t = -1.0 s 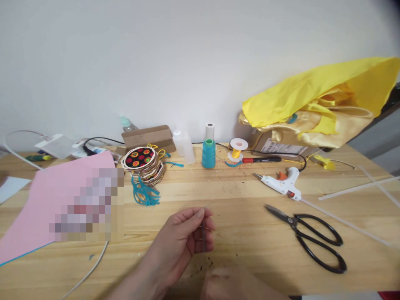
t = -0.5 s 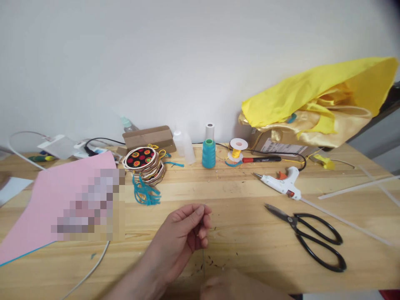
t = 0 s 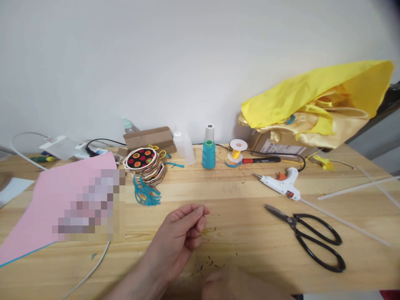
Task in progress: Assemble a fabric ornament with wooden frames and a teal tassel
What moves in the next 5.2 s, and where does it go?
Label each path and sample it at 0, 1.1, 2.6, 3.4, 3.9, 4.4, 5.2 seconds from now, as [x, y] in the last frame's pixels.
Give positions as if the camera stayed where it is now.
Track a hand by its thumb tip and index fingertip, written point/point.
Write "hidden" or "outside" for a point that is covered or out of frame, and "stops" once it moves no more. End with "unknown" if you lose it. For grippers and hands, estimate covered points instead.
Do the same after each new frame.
black scissors: [301, 229] [297, 226] [230, 232] [305, 246] stops
length of teal thread: [203, 250] [206, 249] [204, 251] [204, 253] [204, 257] [195, 252] [192, 248]
left hand: [207, 210]/[208, 213] [200, 200]/[204, 207] [208, 213]/[213, 220] [182, 192]/[206, 194] [210, 220]/[218, 210] [194, 210]/[197, 216] [196, 204]/[200, 210]
right hand: outside [308, 235]/[298, 221] [230, 249]/[236, 257] [252, 223]/[246, 210] [214, 213]/[220, 226] [218, 190]/[216, 195] [216, 183]/[216, 192]

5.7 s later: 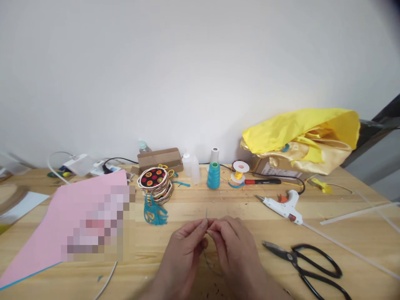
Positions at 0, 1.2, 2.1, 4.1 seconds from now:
length of teal thread: [207, 259] [209, 262] [213, 266] [216, 112]
left hand: [211, 221]/[216, 220] [212, 222]/[216, 222] [221, 233]/[225, 242] [226, 260]/[232, 273]
right hand: [215, 228]/[211, 236] [217, 235]/[210, 242] [214, 233]/[214, 235] [215, 105]/[217, 116]

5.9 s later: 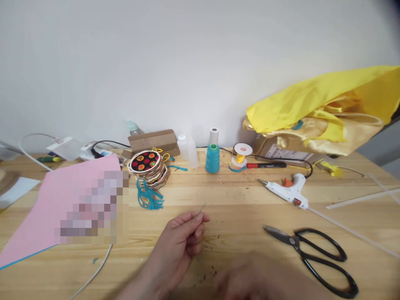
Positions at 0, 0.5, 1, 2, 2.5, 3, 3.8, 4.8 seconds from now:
black scissors: [304, 248] [304, 248] [304, 248] [280, 240] [241, 245] [234, 239] [302, 246] [307, 251]
length of teal thread: [201, 211] [208, 236] [209, 235] [210, 239] [208, 239] [208, 239] [206, 240] [211, 240]
left hand: [206, 215]/[207, 220] [214, 222]/[211, 236] [211, 217]/[211, 225] [208, 214]/[212, 218] [206, 218]/[211, 221] [210, 221]/[215, 223] [179, 200]/[204, 202] [212, 228]/[218, 222]

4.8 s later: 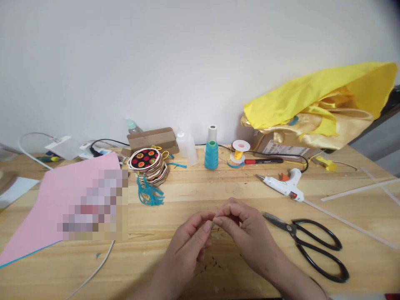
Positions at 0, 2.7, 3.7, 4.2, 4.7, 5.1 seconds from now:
length of teal thread: [211, 232] [191, 232] [213, 211] [207, 227] stops
left hand: [211, 220]/[218, 216] [183, 198]/[189, 205] [213, 212]/[216, 218] [211, 209]/[214, 213] [214, 213]/[218, 221] [206, 206]/[211, 209]

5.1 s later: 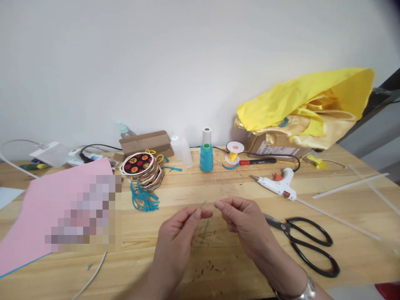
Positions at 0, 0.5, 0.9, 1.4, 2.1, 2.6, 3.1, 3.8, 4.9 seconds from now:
length of teal thread: [204, 233] [206, 232] [209, 225] [208, 225] [215, 208] [211, 216] [209, 229] [204, 250] [213, 251]
left hand: [202, 210]/[206, 213] [206, 213]/[212, 224] [210, 216]/[210, 235] [212, 221]/[211, 242] [192, 211]/[198, 198] [210, 219]/[221, 241] [212, 215]/[212, 221] [209, 208]/[206, 212] [202, 209]/[202, 212]
right hand: [215, 204]/[216, 213] [211, 210]/[206, 213] [210, 213]/[207, 221] [209, 217]/[208, 221] [234, 191]/[236, 201] [213, 228]/[216, 241] [212, 296]/outside outside [304, 238]/[290, 225]

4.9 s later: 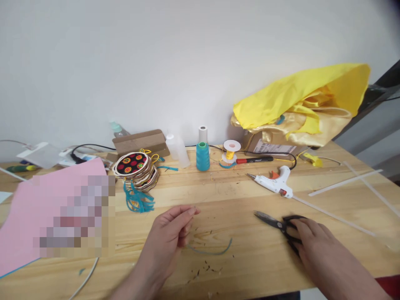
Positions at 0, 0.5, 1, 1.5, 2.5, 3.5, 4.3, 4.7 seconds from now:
black scissors: [288, 231] [251, 247] [232, 251] [228, 245] [295, 232] [297, 237] stops
length of teal thread: [208, 253] [206, 257] [201, 259] [201, 260] [202, 253] [207, 258] [198, 253] [198, 247]
left hand: [197, 209]/[197, 212] [199, 216]/[200, 221] [198, 224]/[202, 227] [199, 227]/[202, 237] [179, 198]/[200, 201] [211, 227]/[215, 232] [193, 214]/[192, 223] [202, 199]/[206, 198]
right hand: [300, 236]/[287, 223] [260, 263]/[247, 247] [226, 276]/[242, 267] [225, 265]/[233, 267] [294, 230]/[295, 231] [211, 218]/[215, 233] [225, 219]/[221, 223] [213, 195]/[214, 206]

